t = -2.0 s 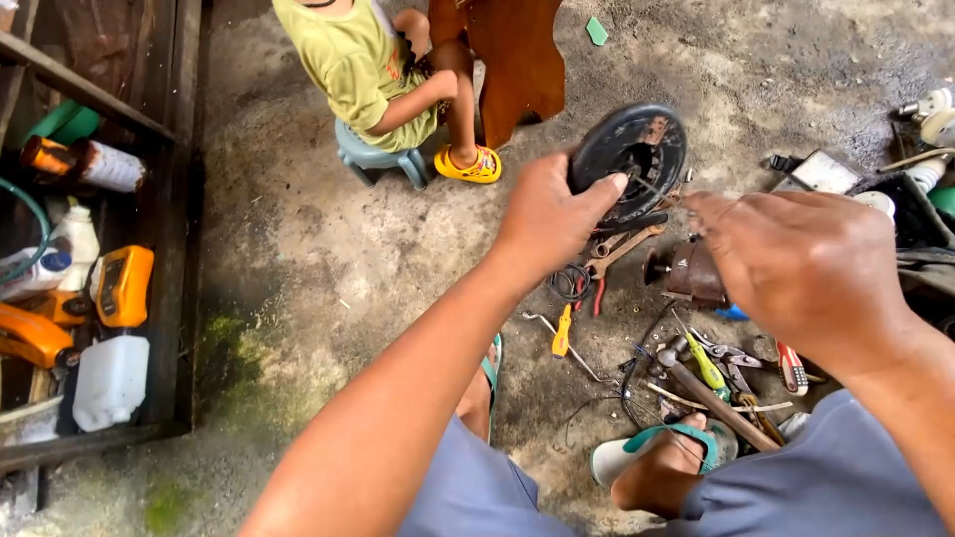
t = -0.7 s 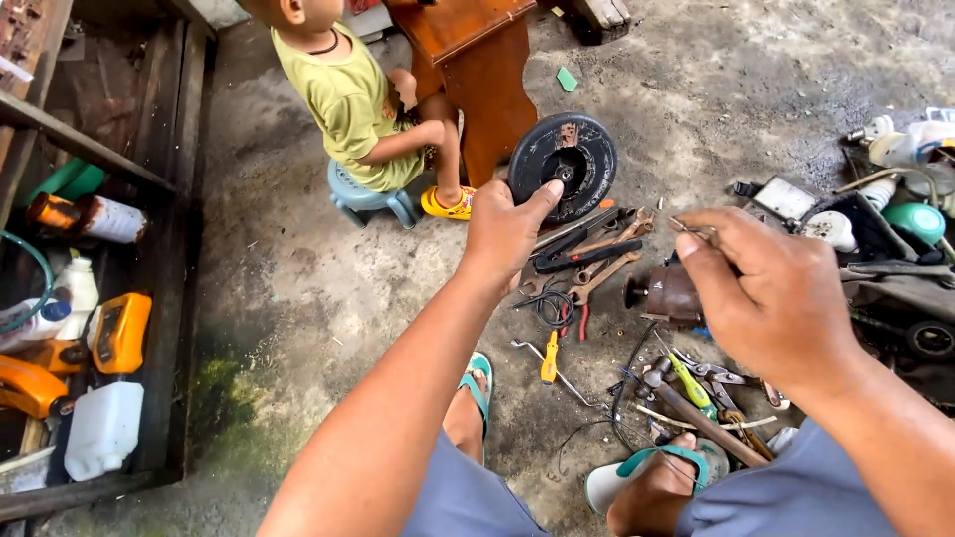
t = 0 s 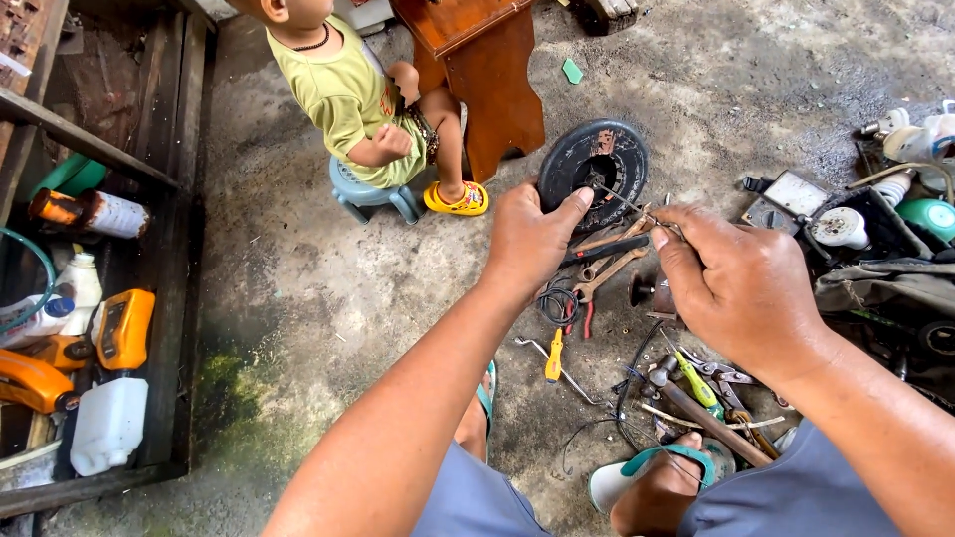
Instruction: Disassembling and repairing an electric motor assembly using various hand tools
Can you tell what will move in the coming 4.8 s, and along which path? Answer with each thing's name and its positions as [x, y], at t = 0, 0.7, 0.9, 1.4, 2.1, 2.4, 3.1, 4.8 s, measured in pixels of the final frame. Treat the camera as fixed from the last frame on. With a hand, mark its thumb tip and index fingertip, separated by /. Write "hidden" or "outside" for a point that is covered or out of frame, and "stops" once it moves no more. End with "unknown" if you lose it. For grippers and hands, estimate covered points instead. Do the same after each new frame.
black plastic motor fan disc: [594, 173] [598, 190] [597, 200] [597, 204] [599, 213] [597, 214] [619, 216] [605, 282]
thin metal rod: [627, 203] [619, 221] [615, 229] [618, 234] [615, 241] [611, 241] [628, 256] [632, 281]
left hand: [582, 198]/[578, 200] [585, 212]/[576, 218] [583, 219]/[576, 217] [579, 223]/[574, 221] [580, 230]/[576, 228] [579, 228]/[574, 226] [581, 240]/[585, 231] [592, 262]/[589, 263]
right hand: [671, 236]/[662, 216] [676, 272]/[656, 225] [682, 274]/[653, 236] [679, 281]/[655, 234] [675, 291]/[653, 243] [666, 291]/[650, 249] [684, 292]/[658, 255] [681, 318]/[668, 303]

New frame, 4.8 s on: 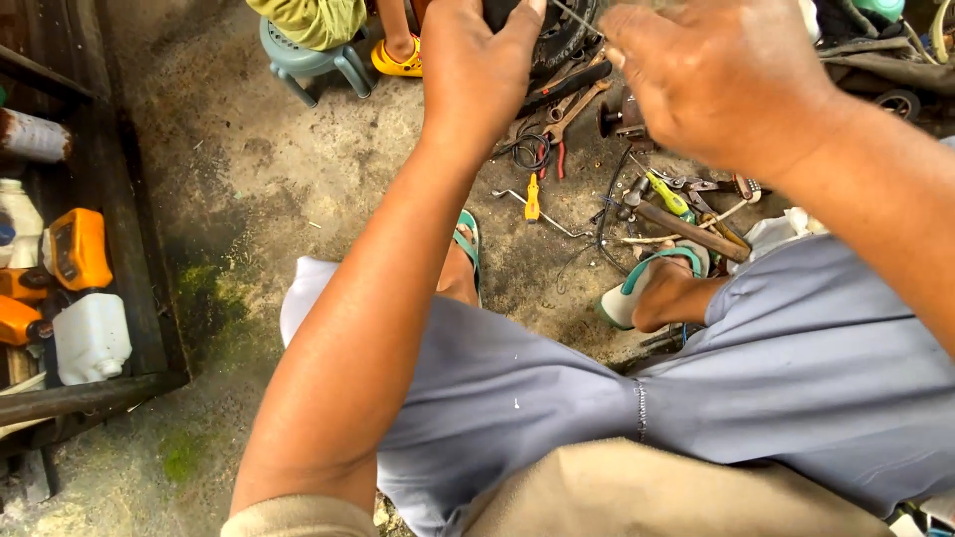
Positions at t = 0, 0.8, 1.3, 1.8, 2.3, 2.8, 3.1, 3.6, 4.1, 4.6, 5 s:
black plastic motor fan disc: [549, 27] [562, 57] [566, 68] [652, 92] [726, 57] [684, 89] [688, 73] [698, 82] [700, 107] stops
thin metal rod: [577, 18] hidden hidden [860, 132] [841, 215] hidden hidden hidden hidden hidden hidden
screwdriver with red and white flag handle: [748, 186] [748, 186] [748, 186] [748, 186] [748, 186] [748, 186] [714, 152] [713, 139] [764, 109] stops
left hand: [531, 1]/[530, 11] [469, 31]/[466, 29] [559, 74]/[560, 72] [652, 97]/[648, 95] [721, 59]/[722, 51] [680, 89]/[675, 89] [684, 70]/[676, 71] [692, 78]/[684, 87] [694, 106]/[690, 114] [698, 118]/[690, 130] [700, 112]/[697, 124]

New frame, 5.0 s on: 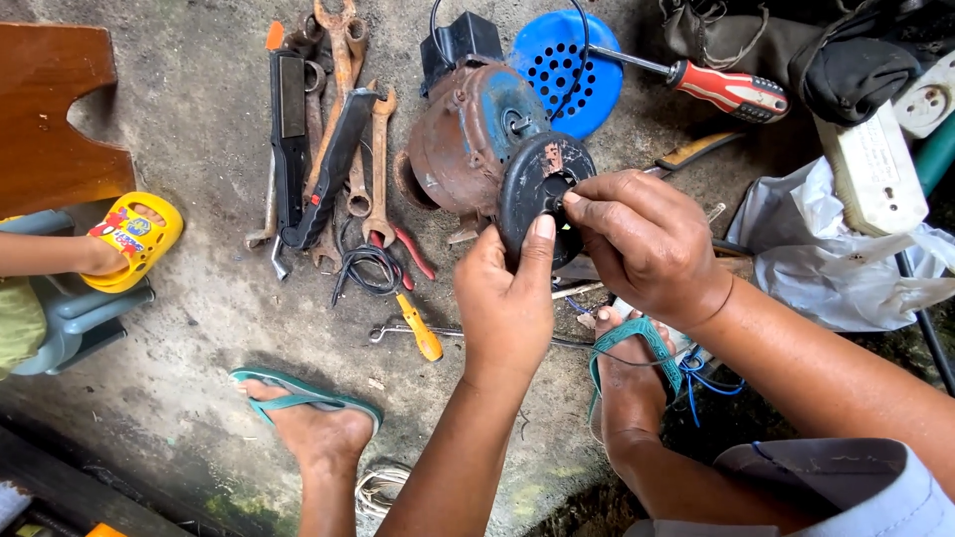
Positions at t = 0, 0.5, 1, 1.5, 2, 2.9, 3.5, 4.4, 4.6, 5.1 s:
black plastic motor fan disc: [546, 197] [545, 202] [562, 188] [569, 184] [570, 183] [561, 195] [572, 197] [593, 206] [609, 195] [632, 214]
left hand: [539, 221]/[552, 240] [542, 228]/[558, 247] [568, 225]/[573, 227] [564, 223]/[567, 209] [565, 224]/[565, 205] [558, 236]/[564, 224] [569, 235]/[573, 225] [630, 284]/[560, 208] [636, 278]/[569, 204] [615, 286]/[604, 232]
right hand: [577, 203]/[568, 209] [568, 208]/[571, 210] [581, 195]/[593, 202] [590, 198]/[597, 212] [594, 191]/[600, 224] [579, 212]/[591, 218] [587, 212]/[594, 213] [614, 215]/[588, 209] [629, 216]/[603, 192] [627, 182]/[608, 168]

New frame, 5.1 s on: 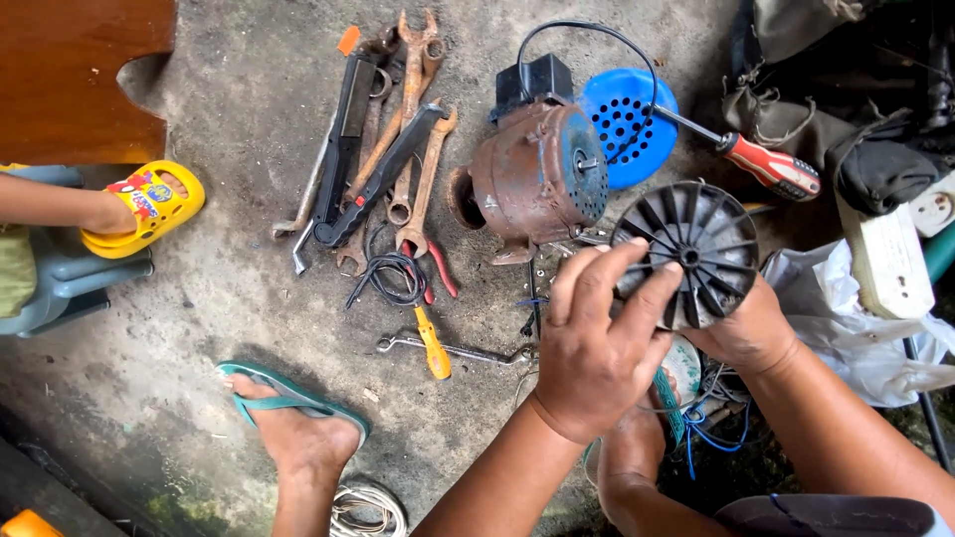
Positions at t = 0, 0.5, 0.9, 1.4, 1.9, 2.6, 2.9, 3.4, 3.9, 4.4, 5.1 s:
black plastic motor fan disc: [685, 255] [679, 235] [593, 169] [587, 166] [576, 163] [582, 161] [581, 160] stops
left hand: [663, 319]/[673, 265] [643, 312]/[631, 260] [627, 259]/[538, 151] [615, 252]/[537, 149] [613, 248]/[538, 145] [603, 226]/[558, 105] [598, 227]/[560, 107] [594, 219]/[550, 106] stops
right hand: [677, 225]/[660, 210] [682, 207]/[667, 199] [628, 172]/[623, 172] [621, 166]/[620, 165] [607, 163]/[603, 161] [607, 169]/[604, 162] [608, 158]/[606, 157] [608, 163]/[609, 161] [594, 146]/[607, 164] [597, 158]/[609, 154] [598, 149]/[613, 162]

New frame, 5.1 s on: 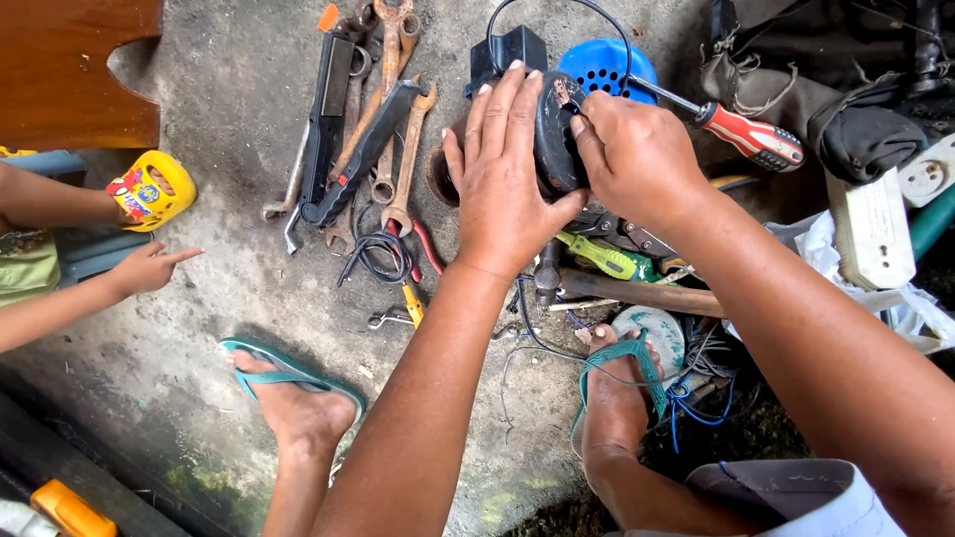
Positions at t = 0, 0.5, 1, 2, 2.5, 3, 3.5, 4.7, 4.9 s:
screwdriver with red and white flag handle: [734, 128] [734, 128] [734, 128] [734, 128] [734, 128] [734, 128] [734, 128] [806, 142] [782, 142]
right hand: [584, 123]/[599, 137] [585, 123]/[597, 131] [580, 119]/[595, 133] [584, 127]/[596, 138] [580, 126]/[585, 135] [587, 124]/[589, 137] [587, 126]/[595, 140] [869, 156]/[899, 103] [835, 147]/[880, 93]

